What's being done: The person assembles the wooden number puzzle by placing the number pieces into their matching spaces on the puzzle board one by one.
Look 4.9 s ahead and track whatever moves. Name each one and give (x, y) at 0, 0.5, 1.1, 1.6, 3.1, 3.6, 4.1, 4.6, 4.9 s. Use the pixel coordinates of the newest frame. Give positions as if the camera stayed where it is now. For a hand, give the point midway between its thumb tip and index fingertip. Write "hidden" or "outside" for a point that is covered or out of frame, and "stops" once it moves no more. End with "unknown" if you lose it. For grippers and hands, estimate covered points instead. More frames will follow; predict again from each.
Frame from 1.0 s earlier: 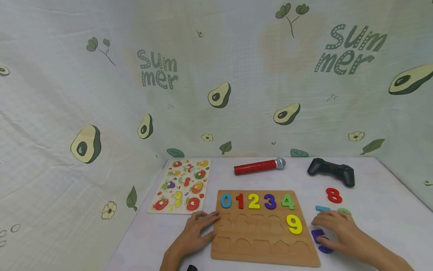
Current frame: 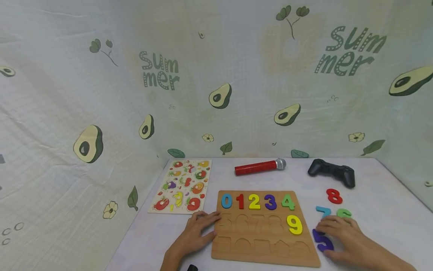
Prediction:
purple number 5 piece: (323, 241) (319, 232) (308, 225) (300, 224) (282, 224) (277, 225) (270, 224) (264, 224) (261, 224)
right hand: (322, 249) (319, 239) (308, 233) (299, 232) (280, 231) (275, 231) (268, 230) (263, 229) (260, 229)

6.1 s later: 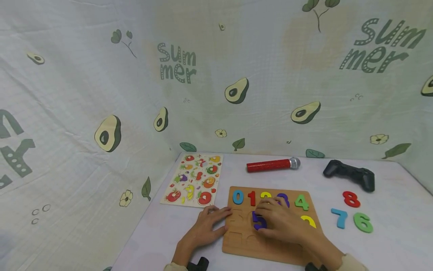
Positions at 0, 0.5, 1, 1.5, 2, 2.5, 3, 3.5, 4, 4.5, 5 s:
purple number 5 piece: (259, 221) (254, 220) (249, 218) (242, 217) (238, 218) stops
right hand: (257, 226) (252, 225) (247, 223) (240, 221) (236, 222) (235, 222) (243, 220) (258, 224) (274, 224) (289, 226) (300, 229)

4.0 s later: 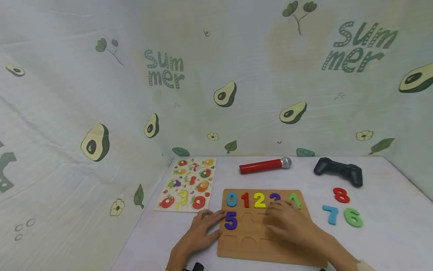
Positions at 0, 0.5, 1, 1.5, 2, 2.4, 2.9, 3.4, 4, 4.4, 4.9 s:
right hand: (267, 224) (282, 226) (292, 228) (301, 227) (312, 227) (319, 225) (328, 223) (338, 221) (352, 219) (359, 222) (356, 220)

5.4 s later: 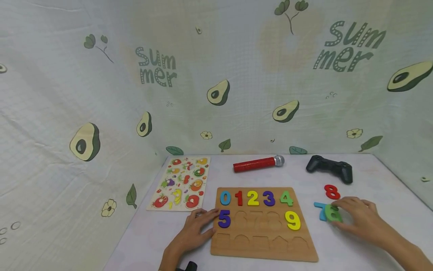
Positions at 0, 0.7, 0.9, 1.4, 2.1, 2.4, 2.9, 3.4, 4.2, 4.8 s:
green number 6 piece: (333, 213) (318, 215) (313, 215) (304, 217) (290, 218) (285, 218) (276, 219) (263, 218) (252, 219) (245, 218)
right hand: (338, 219) (321, 221) (317, 222) (306, 223) (292, 224) (286, 224) (275, 224) (264, 222) (253, 224) (245, 224)

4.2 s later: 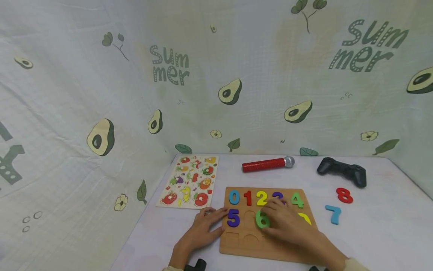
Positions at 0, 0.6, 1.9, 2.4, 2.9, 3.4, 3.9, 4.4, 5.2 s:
green number 6 piece: (262, 219) (255, 219) (250, 219) stops
right hand: (262, 225) (255, 224) (274, 215) (309, 209) (344, 199) (352, 197) (350, 198) (351, 200) (347, 206)

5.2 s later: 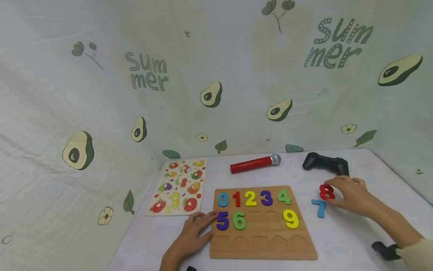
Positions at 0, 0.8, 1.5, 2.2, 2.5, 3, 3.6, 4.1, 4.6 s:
blue number 7 piece: (321, 208) (320, 208) (318, 205) (306, 202) (298, 203) (286, 208) (272, 212) (264, 215) (259, 217)
right hand: (331, 198) (327, 208) (322, 211) (308, 209) (300, 210) (287, 215) (273, 218) (264, 221) (260, 223)

